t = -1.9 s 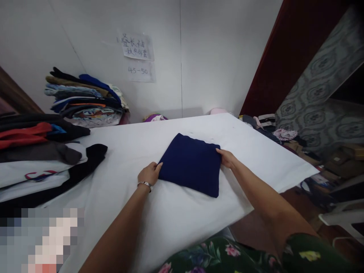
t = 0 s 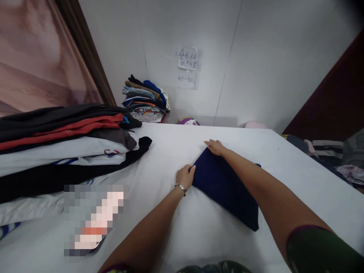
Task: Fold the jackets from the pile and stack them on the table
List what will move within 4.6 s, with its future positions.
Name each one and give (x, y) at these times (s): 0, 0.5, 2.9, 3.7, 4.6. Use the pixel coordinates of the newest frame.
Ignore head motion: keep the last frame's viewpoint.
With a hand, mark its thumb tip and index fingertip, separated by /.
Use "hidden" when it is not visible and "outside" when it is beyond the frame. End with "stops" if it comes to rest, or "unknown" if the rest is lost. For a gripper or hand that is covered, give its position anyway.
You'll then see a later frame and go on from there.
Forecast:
navy jacket with white hem: (223, 182) (223, 184) (218, 175) (219, 176) (214, 175)
right hand: (208, 146)/(204, 143) (208, 146)/(210, 146) (262, 197)/(262, 186) (264, 200)/(250, 190) (226, 179)/(227, 165)

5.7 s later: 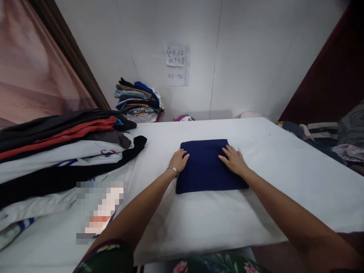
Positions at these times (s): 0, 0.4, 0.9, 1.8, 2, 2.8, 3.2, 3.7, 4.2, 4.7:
left hand: (188, 154)/(188, 152) (181, 144)/(184, 140) (186, 140)/(184, 143) (187, 144)/(180, 147) (189, 146)/(181, 145) (191, 164)/(182, 159) (192, 168)/(187, 159) (193, 172)/(189, 162) (196, 177)/(191, 164) (196, 188)/(197, 170)
right hand: (219, 155)/(222, 149) (218, 155)/(222, 149) (219, 155)/(222, 149) (220, 154)/(223, 149) (221, 154)/(223, 149) (220, 154)/(223, 149) (220, 154)/(222, 149) (246, 157)/(243, 154) (236, 158)/(238, 155) (252, 175)/(251, 173)

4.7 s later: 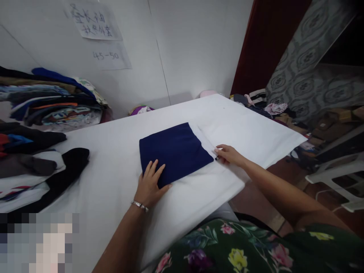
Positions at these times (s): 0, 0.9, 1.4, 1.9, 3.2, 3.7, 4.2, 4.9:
navy jacket with white hem: (175, 152) (178, 152) (178, 153) (176, 156) (163, 158) (164, 156) (164, 157) (162, 160)
left hand: (169, 183)/(165, 165) (152, 188)/(165, 167) (156, 189)/(165, 168) (150, 160)/(142, 158) (182, 172)/(180, 159) stops
right hand: (215, 150)/(215, 148) (213, 154)/(212, 149) (212, 152)/(212, 147) (195, 132)/(201, 125) (201, 137)/(200, 136) (195, 134)/(194, 134) (195, 138)/(194, 135) (196, 150)/(196, 141)

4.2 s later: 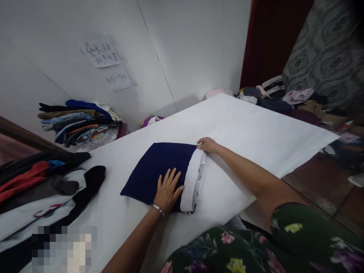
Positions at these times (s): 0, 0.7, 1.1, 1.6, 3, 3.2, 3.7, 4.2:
navy jacket with white hem: (166, 171) (163, 175) (172, 178) (174, 176) (190, 173) (189, 172) stops
left hand: (181, 186)/(180, 172) (181, 188)/(180, 175) (140, 178)/(135, 173) (143, 180)/(143, 180) (153, 165)/(155, 167) (155, 165)/(155, 167) (177, 168)/(172, 159) (181, 172)/(176, 163)
right hand: (196, 148)/(195, 144) (197, 162)/(197, 150) (201, 169)/(203, 161) (200, 161)/(201, 154) (188, 177)/(183, 167) (187, 184)/(182, 172) (196, 178)/(192, 166) (219, 151)/(221, 150)

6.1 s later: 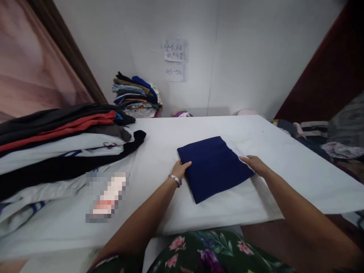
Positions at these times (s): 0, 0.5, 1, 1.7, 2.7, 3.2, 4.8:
navy jacket with white hem: (215, 166) (214, 167) (208, 163) (205, 167) (203, 172) (218, 171) (314, 158)
left hand: (193, 161)/(190, 158) (188, 163)/(184, 163) (194, 166)/(196, 164) (195, 177)/(193, 172) (191, 172)/(191, 167) (204, 167)/(203, 158) (272, 172)/(265, 169)

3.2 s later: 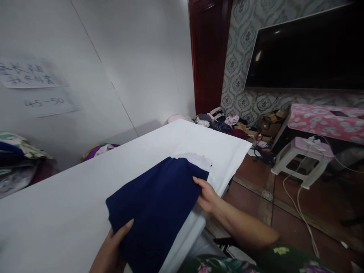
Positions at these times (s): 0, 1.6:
navy jacket with white hem: (158, 207) (212, 146)
left hand: (133, 222)/(128, 210) (203, 168)/(200, 167)
right hand: (191, 179)/(187, 180) (223, 140)/(228, 132)

